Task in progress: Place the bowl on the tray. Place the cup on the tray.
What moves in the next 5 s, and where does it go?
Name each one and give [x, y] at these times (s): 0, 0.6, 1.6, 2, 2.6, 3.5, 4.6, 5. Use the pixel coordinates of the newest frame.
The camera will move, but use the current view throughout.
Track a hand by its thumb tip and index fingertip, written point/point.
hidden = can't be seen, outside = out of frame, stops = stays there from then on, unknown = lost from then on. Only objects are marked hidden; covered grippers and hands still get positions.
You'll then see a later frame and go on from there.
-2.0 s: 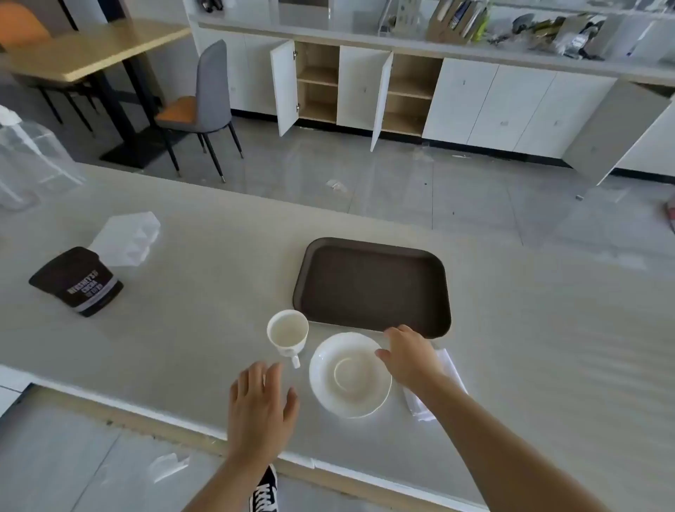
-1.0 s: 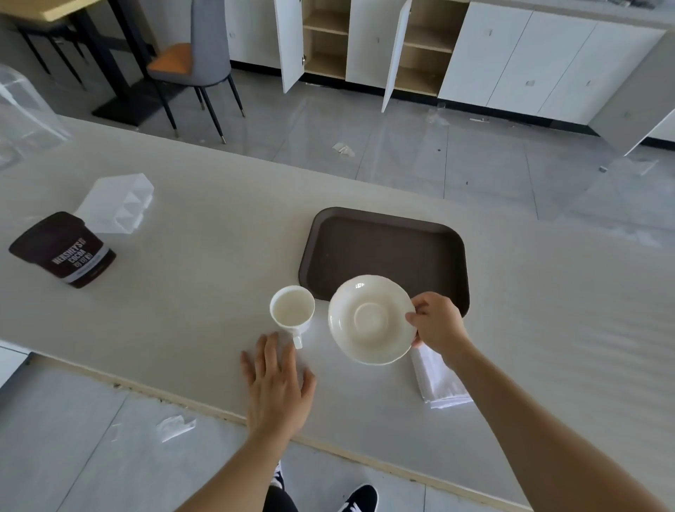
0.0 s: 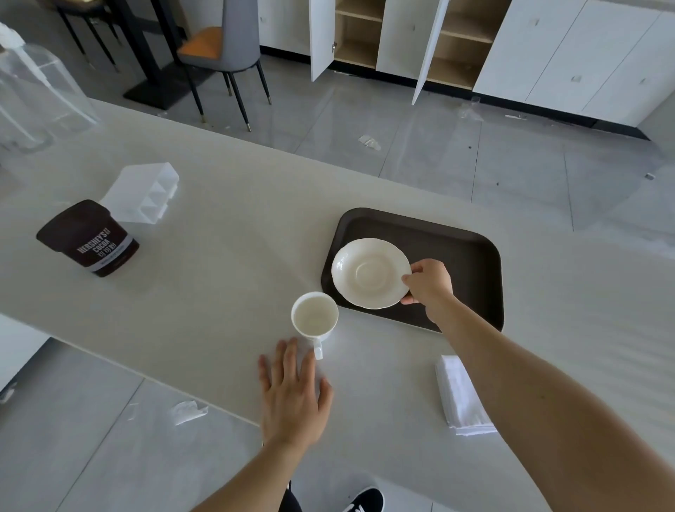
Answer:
white cup with handle: [314, 317] [314, 317] [315, 315] [312, 320] [431, 276] [429, 283] stops
folded white napkin: [464, 397] [464, 397] [464, 397] [464, 397] [464, 397] [464, 397] [475, 394] [474, 383]
left hand: [319, 383]/[309, 358] [319, 383]/[308, 358] [314, 381]/[305, 356] [315, 381]/[307, 352] [315, 381]/[308, 357] [315, 381]/[309, 356] [314, 346]/[291, 329] [313, 347]/[290, 328]
right hand: [411, 279]/[405, 275] [403, 277]/[399, 276] [314, 347]/[328, 356] [346, 332]/[349, 339] [462, 290]/[455, 293] [464, 288]/[455, 289] [476, 374]/[497, 372] [482, 362]/[495, 364]

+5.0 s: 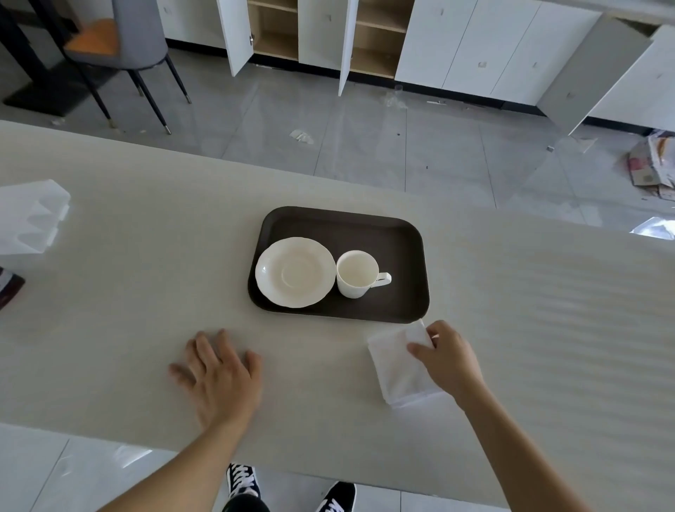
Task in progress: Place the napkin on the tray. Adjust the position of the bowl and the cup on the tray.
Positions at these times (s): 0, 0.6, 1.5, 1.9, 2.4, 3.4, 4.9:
shallow white bowl: [295, 272] [295, 272] [295, 272] [295, 272] [295, 272] [297, 265] [294, 233]
folded white napkin: [405, 364] [424, 297] [411, 291] [402, 287] stops
left hand: [245, 359]/[220, 344] [247, 358]/[220, 343] [247, 359]/[219, 343] [248, 351]/[221, 335] [239, 316]/[214, 300] stops
right hand: [412, 342]/[424, 342] [439, 284]/[447, 285] [417, 283]/[438, 266] [396, 257]/[399, 246] [343, 227]/[346, 223] [320, 239]/[317, 241] [329, 225]/[327, 225]

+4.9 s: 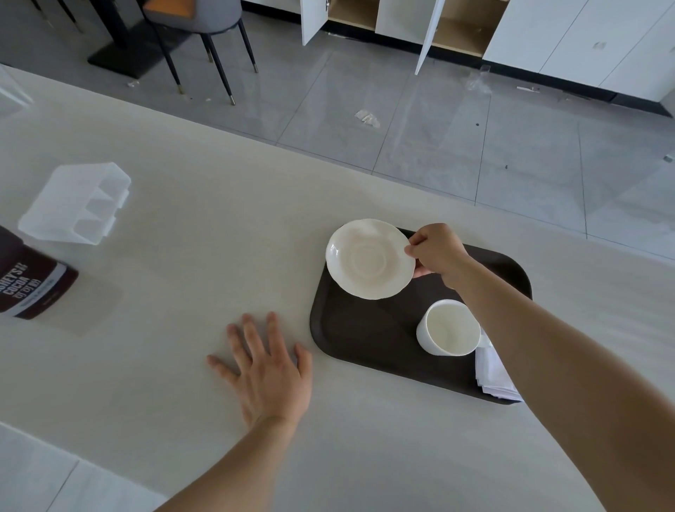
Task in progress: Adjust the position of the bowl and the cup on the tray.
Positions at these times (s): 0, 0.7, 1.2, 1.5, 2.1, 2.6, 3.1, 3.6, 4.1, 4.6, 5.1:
white cup with handle: [449, 328] [449, 328] [448, 328] [448, 324] [450, 270] [455, 265] stops
right hand: [411, 251]/[408, 249] [457, 255]/[451, 258] [476, 349]/[473, 334] [478, 333]/[479, 334] [468, 291]/[474, 302] [456, 288]/[460, 301] [441, 283]/[449, 300] [438, 281]/[448, 297] [437, 282]/[449, 297] [437, 283]/[450, 295] [471, 313]/[479, 318]

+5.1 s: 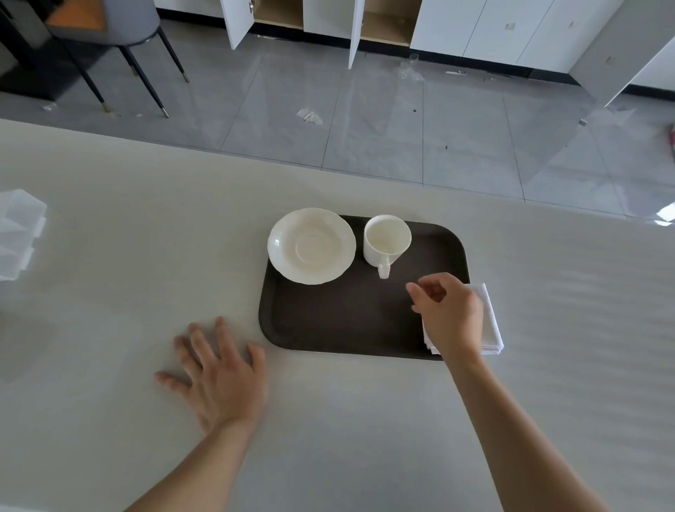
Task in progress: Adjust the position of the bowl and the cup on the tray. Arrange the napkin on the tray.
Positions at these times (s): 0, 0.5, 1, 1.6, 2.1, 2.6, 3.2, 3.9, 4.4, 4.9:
folded white napkin: [469, 319] [469, 319] [463, 319] [494, 327] [490, 315] [492, 291] [487, 275] [487, 271] [484, 268] [481, 268]
left hand: [248, 350]/[219, 329] [249, 348]/[220, 330] [248, 351]/[222, 329] [421, 337]/[417, 308] [415, 338]/[411, 319] [413, 311]/[409, 310] [408, 299]/[412, 293] [403, 310]/[413, 298] [397, 302]/[408, 295] [401, 297]/[411, 286]
right hand: [409, 282]/[417, 286] [487, 314]/[501, 306] [473, 305]/[474, 312] [470, 329]/[472, 311] [463, 337]/[464, 318] [465, 316]/[464, 305] [464, 298]/[461, 289] [465, 294]/[466, 286] [460, 289]/[460, 282] [457, 287]/[455, 279]

